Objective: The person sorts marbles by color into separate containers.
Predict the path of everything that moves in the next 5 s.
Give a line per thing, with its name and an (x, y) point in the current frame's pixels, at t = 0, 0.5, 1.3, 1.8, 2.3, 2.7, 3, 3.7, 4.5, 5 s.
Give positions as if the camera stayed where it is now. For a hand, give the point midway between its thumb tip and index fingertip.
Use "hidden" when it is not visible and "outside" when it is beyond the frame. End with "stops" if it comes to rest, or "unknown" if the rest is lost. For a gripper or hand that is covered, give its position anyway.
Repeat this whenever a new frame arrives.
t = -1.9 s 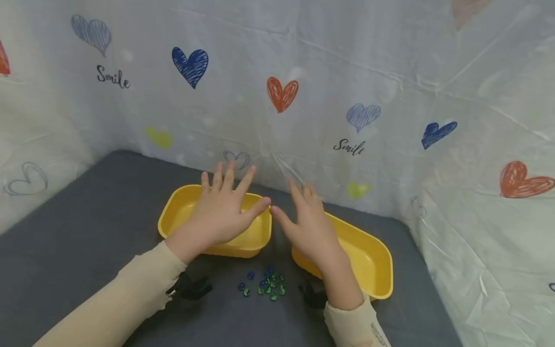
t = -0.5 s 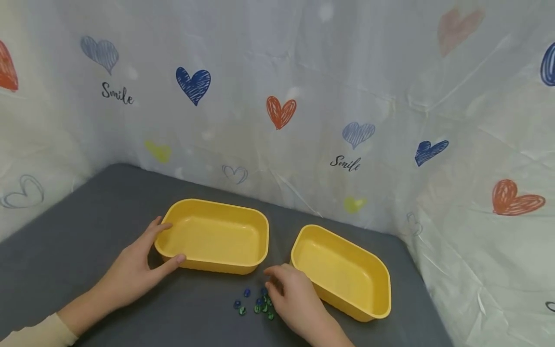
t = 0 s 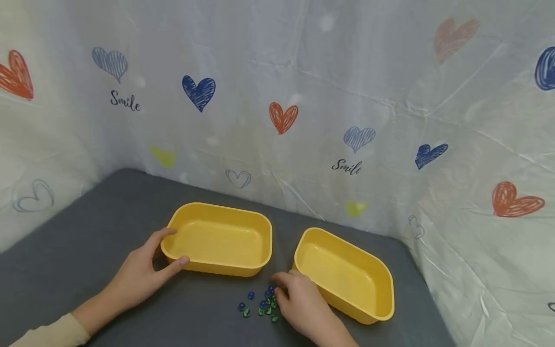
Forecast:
green glass marble: hidden hidden hidden (273, 269) (257, 243) (253, 241) (254, 241) (252, 244) (252, 247) (192, 259)
right hand: (270, 287) (273, 297) (271, 290) (267, 269) (252, 244) (250, 242) (250, 242) (249, 244) (249, 246) (257, 256)

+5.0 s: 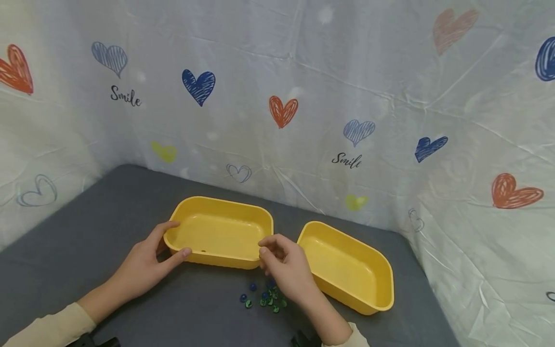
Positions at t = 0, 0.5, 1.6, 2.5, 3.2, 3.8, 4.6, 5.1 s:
green glass marble: (284, 304) (284, 304) (284, 303) (285, 303) (286, 297) (285, 284) (263, 248) (249, 230)
right hand: (257, 249) (276, 273) (279, 307) (279, 306) (282, 299) (281, 286) (259, 249) (247, 232)

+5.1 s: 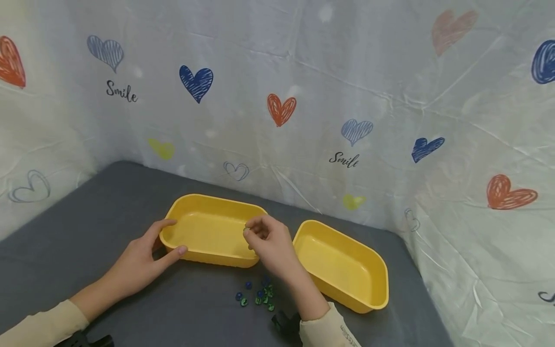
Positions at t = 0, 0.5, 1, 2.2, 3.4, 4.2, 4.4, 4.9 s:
green glass marble: (245, 228) (244, 229) (186, 246) (186, 246) (186, 246) hidden hidden hidden
right hand: (243, 231) (240, 232) (242, 232) (241, 236) (246, 266) (262, 293) (262, 298) (256, 310)

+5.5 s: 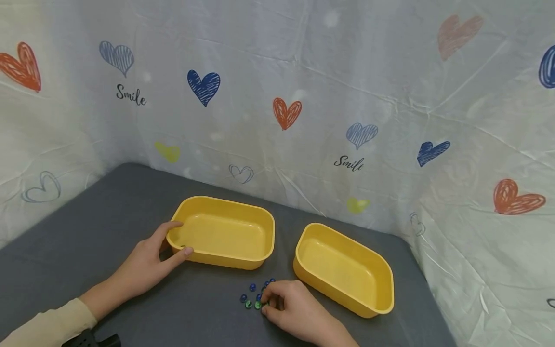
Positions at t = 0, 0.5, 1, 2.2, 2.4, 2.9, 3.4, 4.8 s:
green glass marble: (264, 305) (264, 303) hidden (261, 261) (257, 251) (250, 237) (249, 235) hidden

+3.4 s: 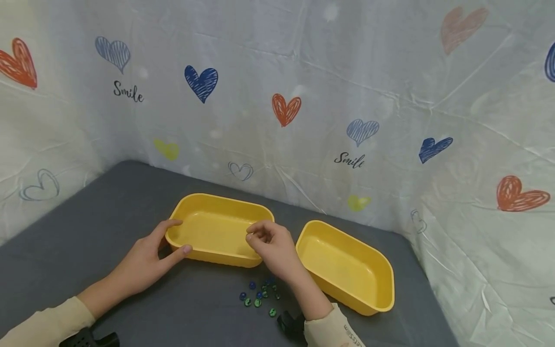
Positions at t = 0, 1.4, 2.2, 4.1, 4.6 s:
right hand: (246, 235) (248, 237) (251, 246) unknown

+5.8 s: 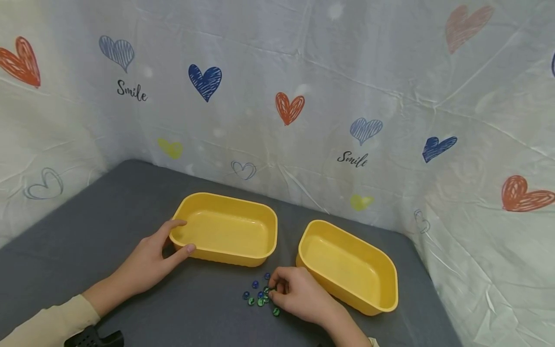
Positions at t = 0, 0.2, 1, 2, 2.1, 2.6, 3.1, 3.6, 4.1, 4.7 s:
green glass marble: (271, 290) (271, 290) (267, 275) (255, 239) (253, 236) (250, 233) (243, 251) stops
right hand: (267, 294) (267, 294) (264, 279) (251, 242) (250, 238) (247, 234) (247, 234) (247, 236) (248, 238) (254, 247)

